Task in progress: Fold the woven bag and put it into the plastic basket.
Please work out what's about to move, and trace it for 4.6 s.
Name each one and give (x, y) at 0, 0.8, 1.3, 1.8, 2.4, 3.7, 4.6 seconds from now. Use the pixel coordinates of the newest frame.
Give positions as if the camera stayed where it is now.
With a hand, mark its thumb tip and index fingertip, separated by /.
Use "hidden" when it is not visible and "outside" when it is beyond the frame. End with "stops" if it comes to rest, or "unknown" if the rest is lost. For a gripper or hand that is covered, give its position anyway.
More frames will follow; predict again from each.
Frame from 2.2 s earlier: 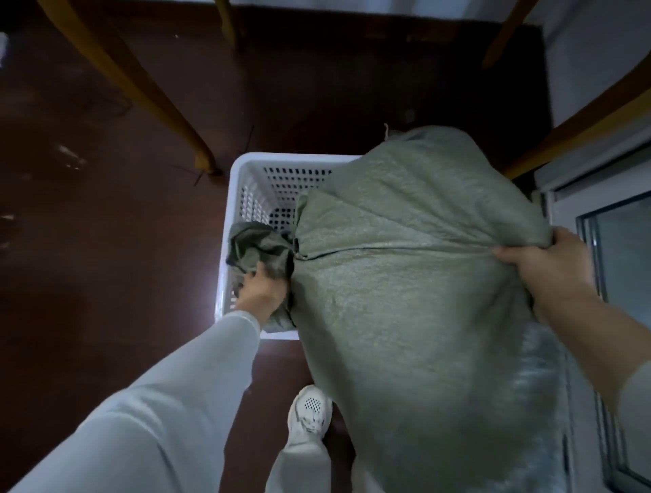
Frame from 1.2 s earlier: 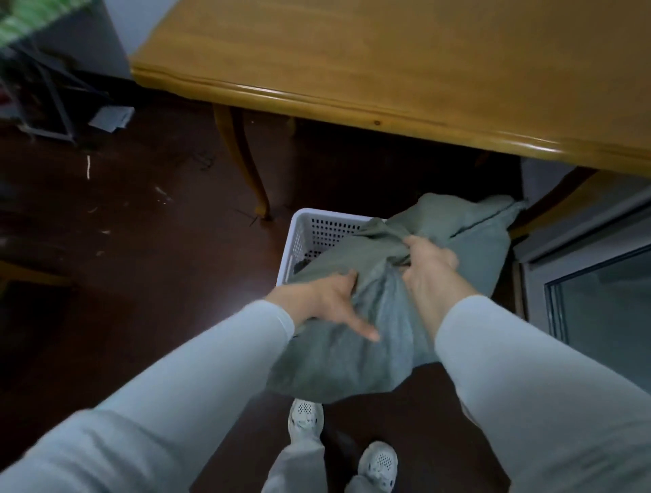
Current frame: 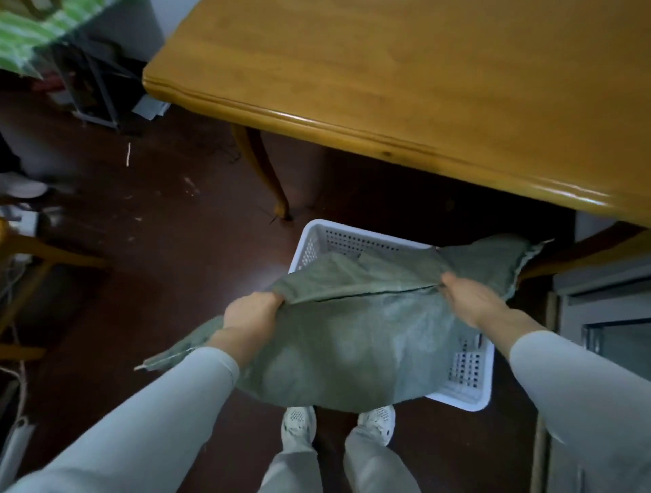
green woven bag: (361, 325) (404, 282) (373, 280) (386, 270) (406, 253) (404, 308) (421, 304)
left hand: (270, 311)/(280, 305) (313, 174)/(314, 191) (276, 159)/(287, 166) (273, 121)/(282, 124) (312, 107)/(318, 123) (355, 266)/(318, 230) (343, 233)/(334, 246)
right hand: (440, 286)/(449, 290) (510, 205)/(509, 218) (499, 216)/(507, 234) (541, 194)/(549, 226) (510, 181)/(511, 203) (442, 288)/(474, 250) (556, 233)/(555, 253)

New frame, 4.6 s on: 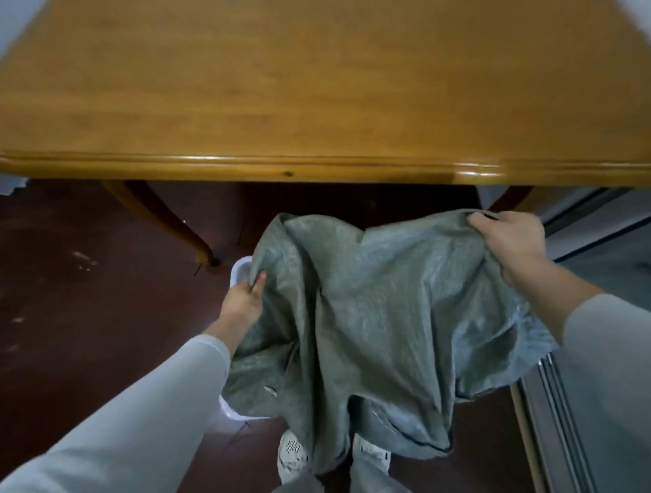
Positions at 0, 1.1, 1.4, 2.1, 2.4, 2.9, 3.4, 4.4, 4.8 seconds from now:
green woven bag: (371, 325) (395, 302) (389, 311) (364, 349) (355, 352) (353, 361) (369, 356) (357, 359) (354, 352)
left hand: (266, 272)/(262, 288) (237, 208)/(254, 226) (292, 196)/(287, 233) (303, 325)/(287, 334) (314, 299)/(258, 273) (273, 331)/(276, 301) (338, 303)/(309, 310) (282, 322)/(274, 323) (316, 316)/(283, 275)
right hand: (471, 214)/(476, 233) (557, 142)/(589, 165) (470, 179)/(470, 201) (366, 329)/(365, 299) (366, 351)/(373, 350) (378, 323)/(410, 287) (427, 297)/(427, 305) (409, 326)/(427, 334) (409, 295)/(417, 301)

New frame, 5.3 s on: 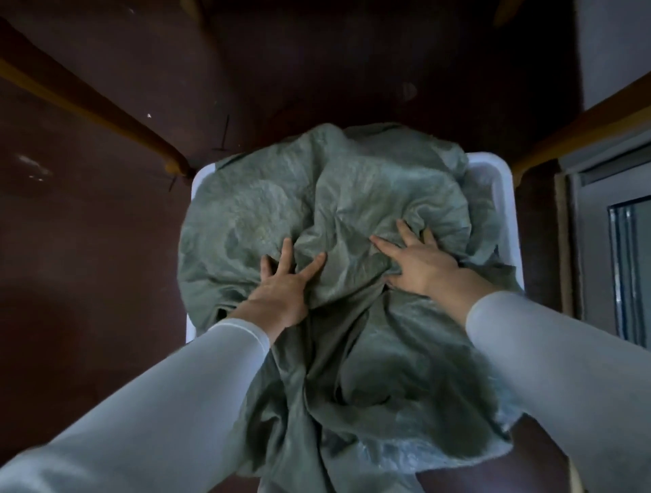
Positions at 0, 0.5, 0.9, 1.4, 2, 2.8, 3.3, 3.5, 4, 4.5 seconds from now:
green woven bag: (351, 300) (337, 303) (338, 314) (373, 399) hidden hidden hidden hidden hidden hidden
left hand: (301, 300)/(324, 249) (290, 298)/(311, 256) (269, 381)/(174, 329) (122, 287)/(105, 288) unknown
right hand: (380, 278)/(369, 233) (335, 300)/(359, 234) (396, 336)/(449, 257) (590, 354)/(612, 302) unknown

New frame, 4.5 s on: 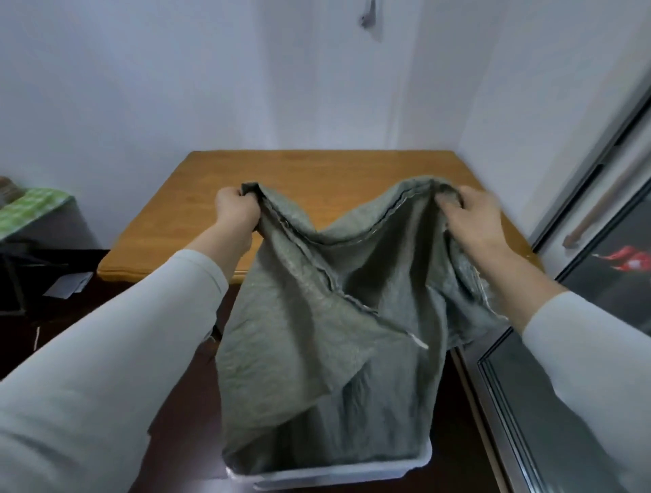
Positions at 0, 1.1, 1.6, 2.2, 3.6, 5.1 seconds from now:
green woven bag: (341, 330) (326, 329) (320, 360) (330, 346) (321, 356) (320, 361)
left hand: (248, 200)/(252, 200) (352, 320)/(321, 244) (328, 288)/(336, 304) (307, 311)/(303, 302) (330, 343)/(323, 341) (329, 387)/(326, 376)
right hand: (437, 196)/(440, 218) (337, 268)/(344, 256) (332, 344)/(323, 271) (357, 291)/(346, 267) (328, 393)/(324, 310) (336, 414)/(317, 345)

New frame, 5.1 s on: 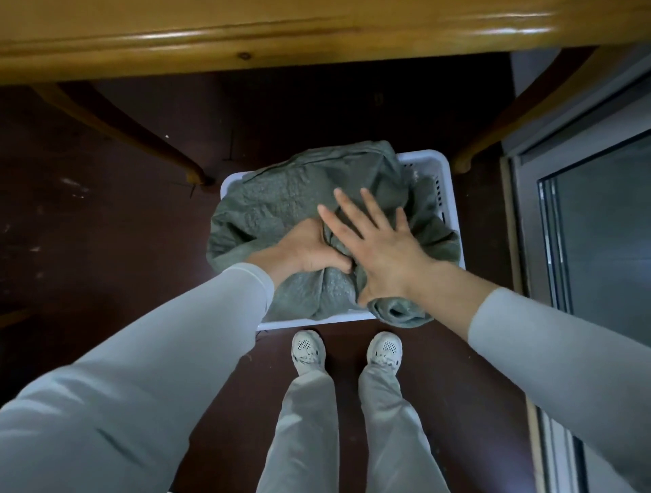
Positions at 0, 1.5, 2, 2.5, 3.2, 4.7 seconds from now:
green woven bag: (331, 229) (357, 299) (353, 299) (364, 296) (412, 124) hidden
left hand: (348, 268)/(342, 249) (351, 278)/(320, 216) (362, 308)/(176, 125) (361, 262)/(116, 3) unknown
right hand: (359, 308)/(324, 205) (429, 228)/(430, 187) (519, 143)/(514, 35) unknown

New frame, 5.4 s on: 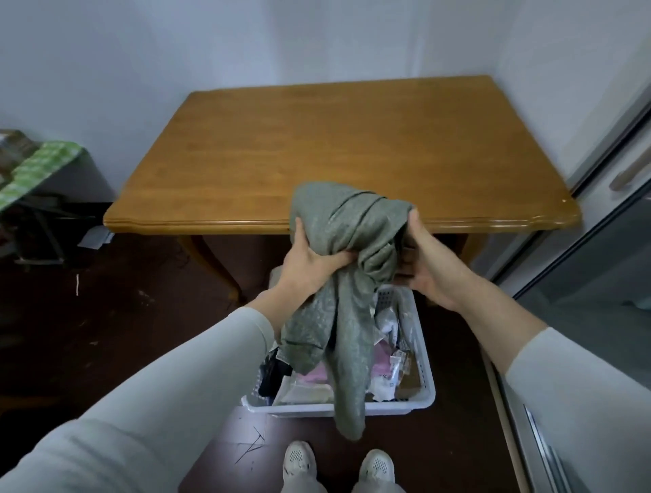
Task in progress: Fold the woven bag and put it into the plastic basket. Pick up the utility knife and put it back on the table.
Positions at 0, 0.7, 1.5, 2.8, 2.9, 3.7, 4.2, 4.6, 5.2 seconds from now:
green woven bag: (344, 280) (441, 335) outside outside outside outside stops
left hand: (367, 249)/(308, 213) (419, 358)/(391, 286) outside outside outside outside outside outside outside
right hand: (393, 214)/(376, 229) (473, 359)/(496, 374) outside outside outside outside outside outside outside

